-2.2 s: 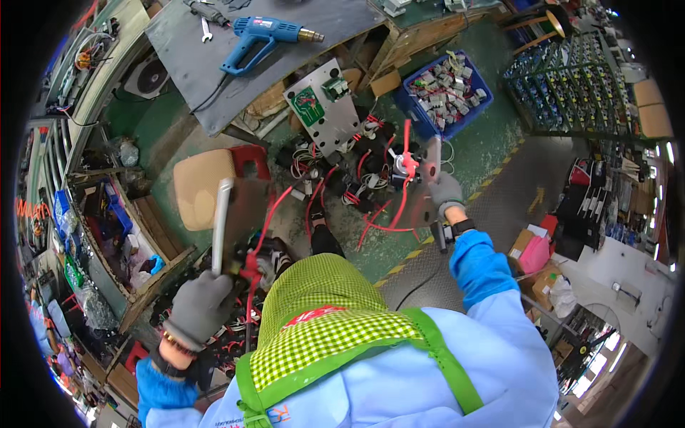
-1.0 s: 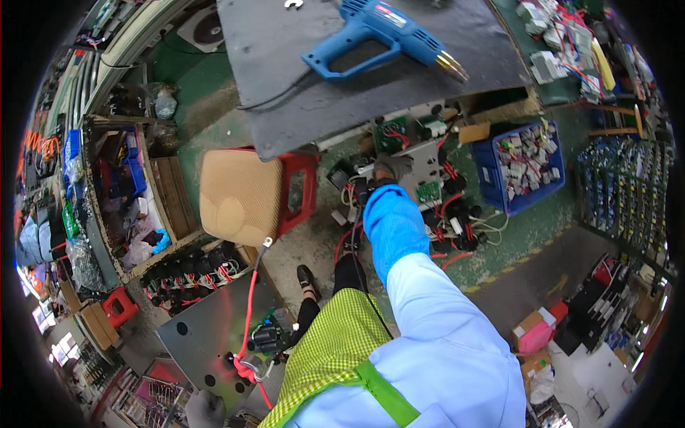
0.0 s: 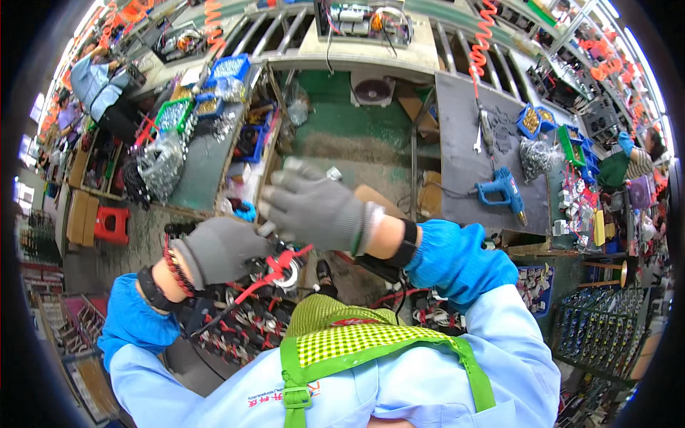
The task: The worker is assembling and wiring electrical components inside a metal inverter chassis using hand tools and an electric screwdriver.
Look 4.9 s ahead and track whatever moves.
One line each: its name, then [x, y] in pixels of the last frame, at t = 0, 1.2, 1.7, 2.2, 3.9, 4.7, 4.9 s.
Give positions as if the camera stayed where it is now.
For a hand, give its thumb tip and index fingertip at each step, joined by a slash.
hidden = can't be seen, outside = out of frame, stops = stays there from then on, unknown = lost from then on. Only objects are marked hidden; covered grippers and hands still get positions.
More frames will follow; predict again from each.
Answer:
metal mounting plate with green circuit boards and red cable: [270, 248] outside outside outside [365, 8] [357, 2] [365, 1]
short black-sleeved cable with white connector: hidden [273, 73] outside outside hidden hidden hidden
left hand: [253, 269]/[260, 254] [215, 67]/[263, 49] outside outside [347, 10]/[350, 12] [308, 3]/[307, 6] [322, 6]/[312, 10]
right hand: [295, 231]/[279, 210] outside outside outside [425, 17]/[416, 22] [410, 10]/[410, 16] [419, 9]/[419, 13]

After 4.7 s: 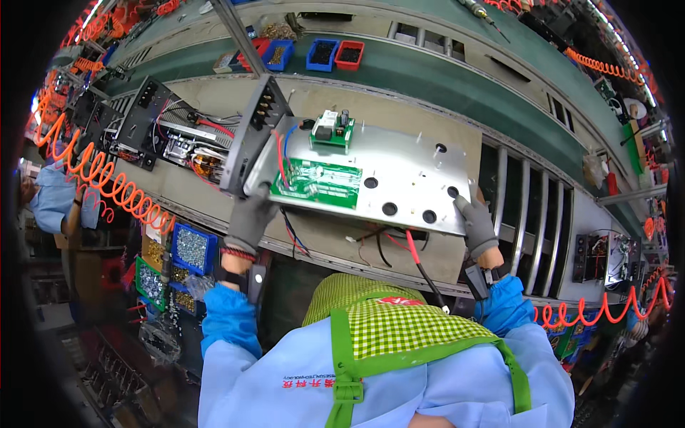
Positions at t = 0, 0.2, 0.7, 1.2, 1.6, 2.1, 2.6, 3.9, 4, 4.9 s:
metal mounting plate with green circuit boards and red cable: [362, 174] [377, 175] stops
black and white wire pair: [291, 235] [291, 235] [291, 235] [291, 235] [291, 235] [291, 235] [291, 235] [308, 311] [348, 343] [300, 237]
left hand: [263, 183]/[265, 176] [289, 195]/[276, 185] [242, 195]/[242, 184] outside outside [194, 162]/[252, 114] [306, 239]/[306, 231] [397, 333]/[416, 299] [376, 321]/[391, 302] [301, 216]/[302, 203]
right hand: [459, 197]/[456, 195] [477, 203]/[473, 196] [503, 194]/[510, 176] [216, 409]/[219, 405] [119, 284]/[126, 275] [242, 327]/[252, 325] [341, 294]/[344, 294] [419, 327]/[425, 314] [437, 320]/[442, 306] [309, 179]/[301, 162]

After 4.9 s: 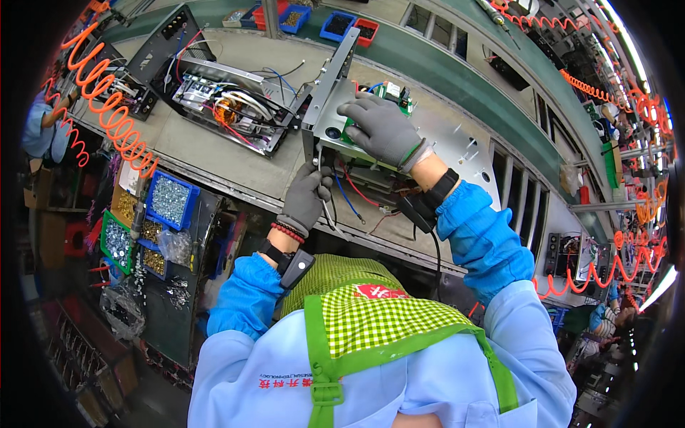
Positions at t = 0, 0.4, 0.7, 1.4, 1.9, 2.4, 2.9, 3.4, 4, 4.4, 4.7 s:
black and white wire pair: [323, 193] [330, 188] [338, 186] [338, 135] [337, 139] [323, 101] [411, 81] hidden hidden hidden [372, 102]
red wire with ring terminal: [362, 194] [362, 194] [362, 194] [362, 194] [362, 194] [362, 194] [339, 199] [339, 163] [341, 158] [342, 158] [349, 113]
blue wire with ring terminal: [348, 200] [348, 200] [348, 200] [348, 200] [348, 200] [348, 200] [329, 169] hidden hidden hidden hidden
left hand: [320, 173]/[322, 161] [336, 165]/[343, 155] [333, 153]/[338, 146] [342, 146]/[344, 141] [334, 158]/[332, 155] [355, 210]/[367, 195] [335, 205]/[342, 197] [343, 171]/[347, 166] [341, 153]/[346, 152] [336, 158]/[339, 155] [334, 169]/[331, 161]
right hand: [351, 130]/[345, 112] [349, 130]/[339, 122] [347, 127]/[337, 120] [351, 130]/[339, 119] [350, 116]/[347, 108] [306, 69]/[310, 47] [493, 12]/[506, 4] [358, 128]/[346, 125] [353, 131]/[342, 126] [341, 130]/[342, 125] [359, 87]/[356, 91]

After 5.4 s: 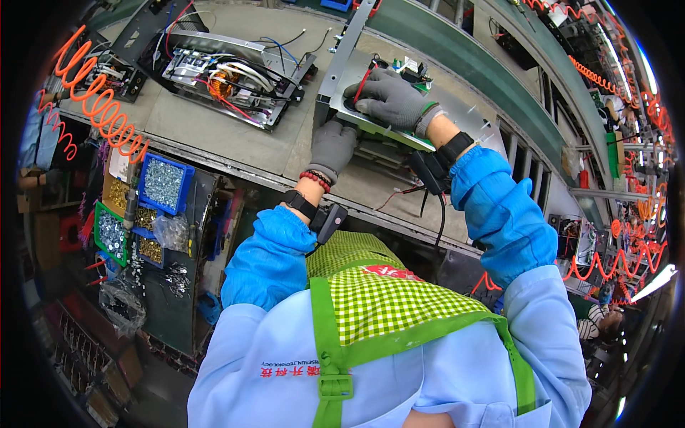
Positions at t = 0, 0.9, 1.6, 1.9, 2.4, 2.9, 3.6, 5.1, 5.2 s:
blue wire with ring terminal: [348, 120] [354, 93] [358, 88] stops
red power lead with ring terminal: hidden [449, 191] [422, 175] [414, 171] [394, 193] [394, 195] [415, 181] [419, 194] [419, 194]
left hand: [349, 126]/[345, 129] [350, 146]/[342, 136] [407, 186]/[410, 177] [398, 184]/[393, 180] [397, 196]/[395, 200] [391, 171]/[391, 160] [389, 147]/[402, 138] [392, 205]/[404, 203] [403, 218]/[414, 215]
right hand: [361, 107]/[351, 92] [453, 119]/[448, 87] [436, 195]/[439, 186] [433, 202]/[439, 200] [422, 183]/[427, 176] [405, 194]/[403, 185] [410, 204]/[412, 190] [415, 235]/[407, 216] [429, 249]/[418, 225]

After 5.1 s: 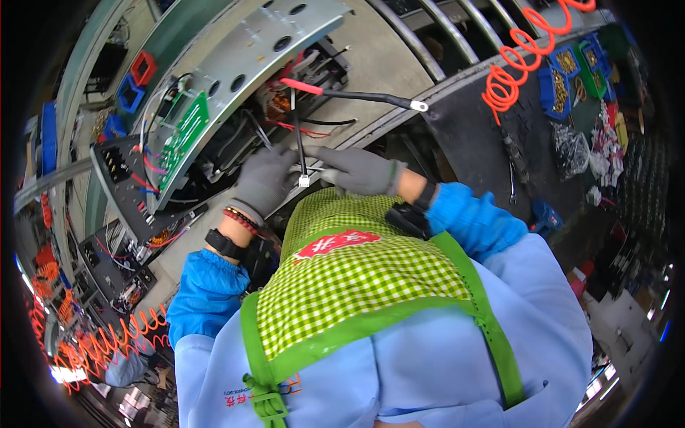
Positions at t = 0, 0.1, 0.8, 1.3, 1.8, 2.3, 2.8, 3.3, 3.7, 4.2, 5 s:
long black-sleeved cable with white connector: [262, 134] [264, 139] [261, 209] [274, 119] [219, 100] [165, 85] [213, 50] stops
thin red and black lead with white plug: [300, 151] [300, 151] [300, 151] [300, 151] [300, 151] [300, 151] [300, 151] [314, 123] [301, 199] [251, 121] [231, 83]
red power lead with ring terminal: [302, 129] [302, 129] [302, 129] [294, 129] [283, 129] [271, 128] [241, 153] [202, 175] stops
black power lead: [326, 122] [326, 122] [326, 122] [322, 119] [317, 116] [312, 112] [309, 121] [315, 113] [296, 118] hidden hidden
left hand: [286, 173]/[293, 156] [294, 180]/[300, 164] [267, 202]/[264, 167] [246, 181]/[244, 162] [217, 82]/[220, 69] [100, 104]/[98, 99] [249, 139]/[248, 116] [312, 136]/[299, 129] [315, 200]/[322, 203] [199, 114]/[199, 94] [217, 86]/[221, 78]
right hand: [325, 175]/[308, 163] [328, 189]/[303, 175] [260, 232]/[218, 214] [269, 135]/[265, 141] [267, 113]/[267, 103] [309, 134]/[317, 107] [322, 135]/[322, 126] [335, 123]/[334, 111] [303, 179]/[275, 175] [260, 121]/[261, 133] [249, 105]/[251, 93]

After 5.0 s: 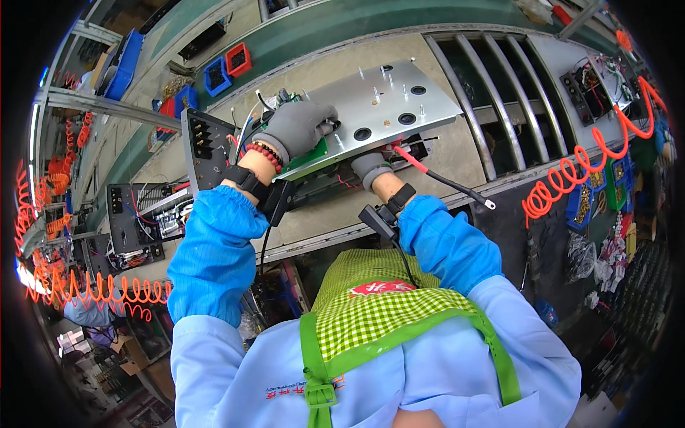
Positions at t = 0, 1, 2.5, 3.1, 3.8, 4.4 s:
thin red and black lead with white plug: [337, 128] [299, 121] stops
short black-sleeved cable with white connector: hidden [409, 184] [393, 158] [378, 129] [377, 109] [362, 118]
red power lead with ring terminal: [341, 207] [341, 207] [341, 207] [341, 207] [341, 207] [347, 222]
left hand: [326, 125]/[330, 119] [397, 226]/[413, 196] [373, 154]/[387, 157] [371, 165]/[376, 153] [388, 173]/[388, 167] [382, 189]/[383, 181]
right hand: [336, 150]/[338, 140] [424, 222]/[423, 201] [382, 145]/[375, 121] [380, 133]/[378, 121] [375, 86]/[372, 91] [402, 227]/[399, 208]

